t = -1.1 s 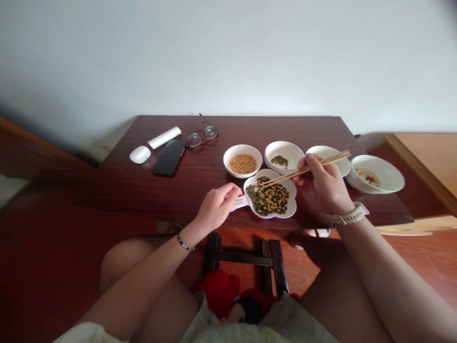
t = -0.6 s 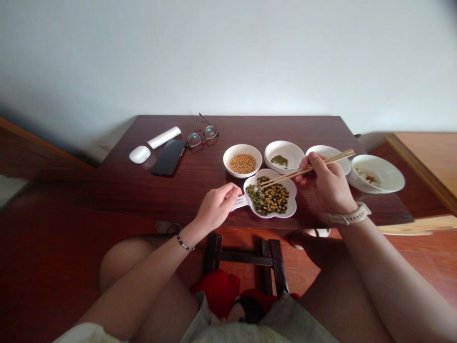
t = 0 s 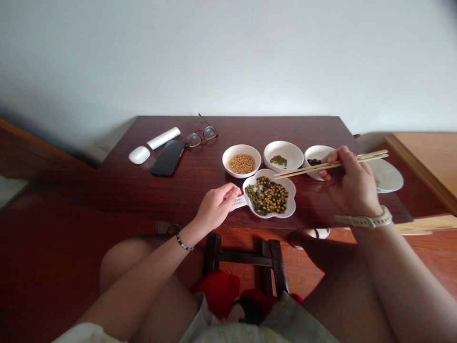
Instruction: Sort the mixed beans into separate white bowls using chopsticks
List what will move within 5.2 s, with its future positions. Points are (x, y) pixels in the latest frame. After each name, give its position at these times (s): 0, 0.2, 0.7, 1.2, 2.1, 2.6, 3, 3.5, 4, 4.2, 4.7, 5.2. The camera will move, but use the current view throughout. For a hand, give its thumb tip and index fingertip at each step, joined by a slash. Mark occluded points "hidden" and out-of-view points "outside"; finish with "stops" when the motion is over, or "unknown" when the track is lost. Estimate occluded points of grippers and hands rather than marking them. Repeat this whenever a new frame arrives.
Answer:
pair of wooden chopsticks: (331, 165) (340, 167) (314, 172) (310, 172) (313, 171) (373, 160) (393, 160) (321, 169) (305, 172) (304, 172) (305, 171) (310, 168)
black bean: hidden hidden hidden hidden (263, 185) (300, 160) hidden hidden hidden hidden hidden hidden
right hand: (341, 145)/(333, 161) (349, 148)/(339, 164) (319, 155)/(310, 171) (318, 154)/(308, 171) (320, 152)/(309, 171) (380, 144)/(371, 159) (409, 149)/(394, 159) (328, 152)/(316, 167) (309, 154)/(301, 170) (308, 155)/(300, 170) (310, 153)/(302, 169) (317, 148)/(309, 165)

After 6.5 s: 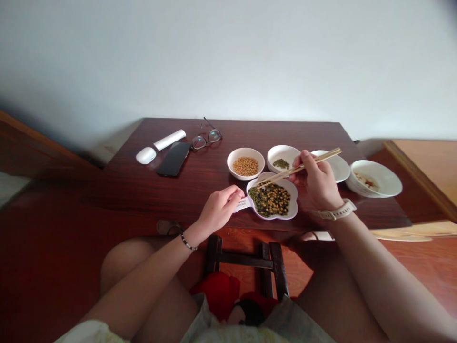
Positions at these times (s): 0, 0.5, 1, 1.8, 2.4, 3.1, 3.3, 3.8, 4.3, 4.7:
right hand: (303, 149)/(296, 166) (300, 151)/(293, 169) (293, 157)/(286, 172) (297, 157)/(290, 173) (295, 159)/(288, 173) (305, 158)/(296, 171) (303, 160)/(295, 173) (299, 162)/(292, 175) stops

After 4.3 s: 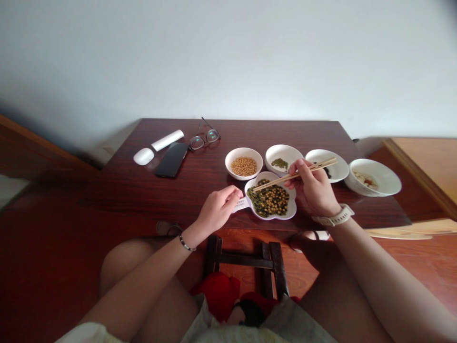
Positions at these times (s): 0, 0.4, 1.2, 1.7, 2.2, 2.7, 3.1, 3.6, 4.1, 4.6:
pair of wooden chopsticks: (294, 175) (294, 175) (295, 176) (296, 175) (294, 176) (293, 175) (296, 175) (325, 167) (399, 164) (353, 166)
right hand: (298, 161)/(292, 173) (298, 160)/(291, 173) (299, 160)/(292, 172) (300, 160)/(293, 172) (297, 160)/(291, 173) (297, 160)/(291, 174) (302, 158)/(296, 171) (335, 148)/(325, 165) (422, 151)/(404, 162) (366, 149)/(356, 164)

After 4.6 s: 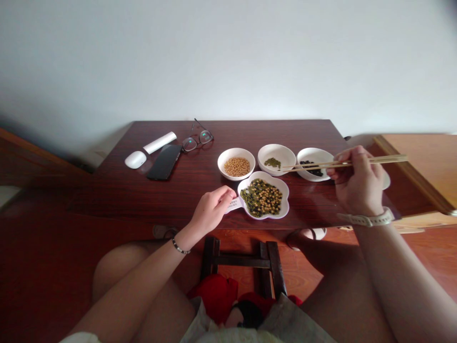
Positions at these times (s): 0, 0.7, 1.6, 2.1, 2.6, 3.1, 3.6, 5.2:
pair of wooden chopsticks: (343, 164) (287, 174) (290, 172) (357, 158) (384, 161) (302, 171) (284, 175) (359, 159)
black bean: hidden hidden (247, 189) (292, 160) hidden hidden hidden hidden
right hand: (353, 146)/(345, 162) (289, 159)/(283, 172) (294, 156)/(289, 170) (365, 144)/(357, 156) (396, 150)/(382, 160) (308, 153)/(299, 169) (285, 160)/(280, 174) (373, 140)/(365, 155)

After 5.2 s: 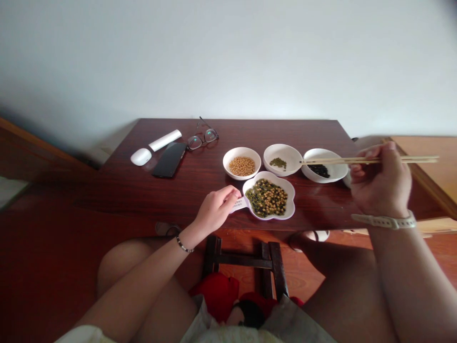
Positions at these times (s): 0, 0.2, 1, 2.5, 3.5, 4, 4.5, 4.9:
pair of wooden chopsticks: (369, 161) (359, 164) (320, 174) (309, 167) (303, 164) (305, 172) stops

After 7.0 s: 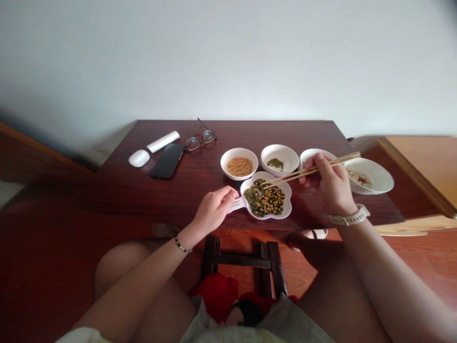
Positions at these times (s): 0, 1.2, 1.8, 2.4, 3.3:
pair of wooden chopsticks: (311, 171) (305, 171) (345, 162) (391, 163) (303, 173)
right hand: (318, 152)/(308, 169) (309, 153)/(301, 170) (354, 146)/(349, 159) (414, 154)/(401, 163) (307, 155)/(299, 172)

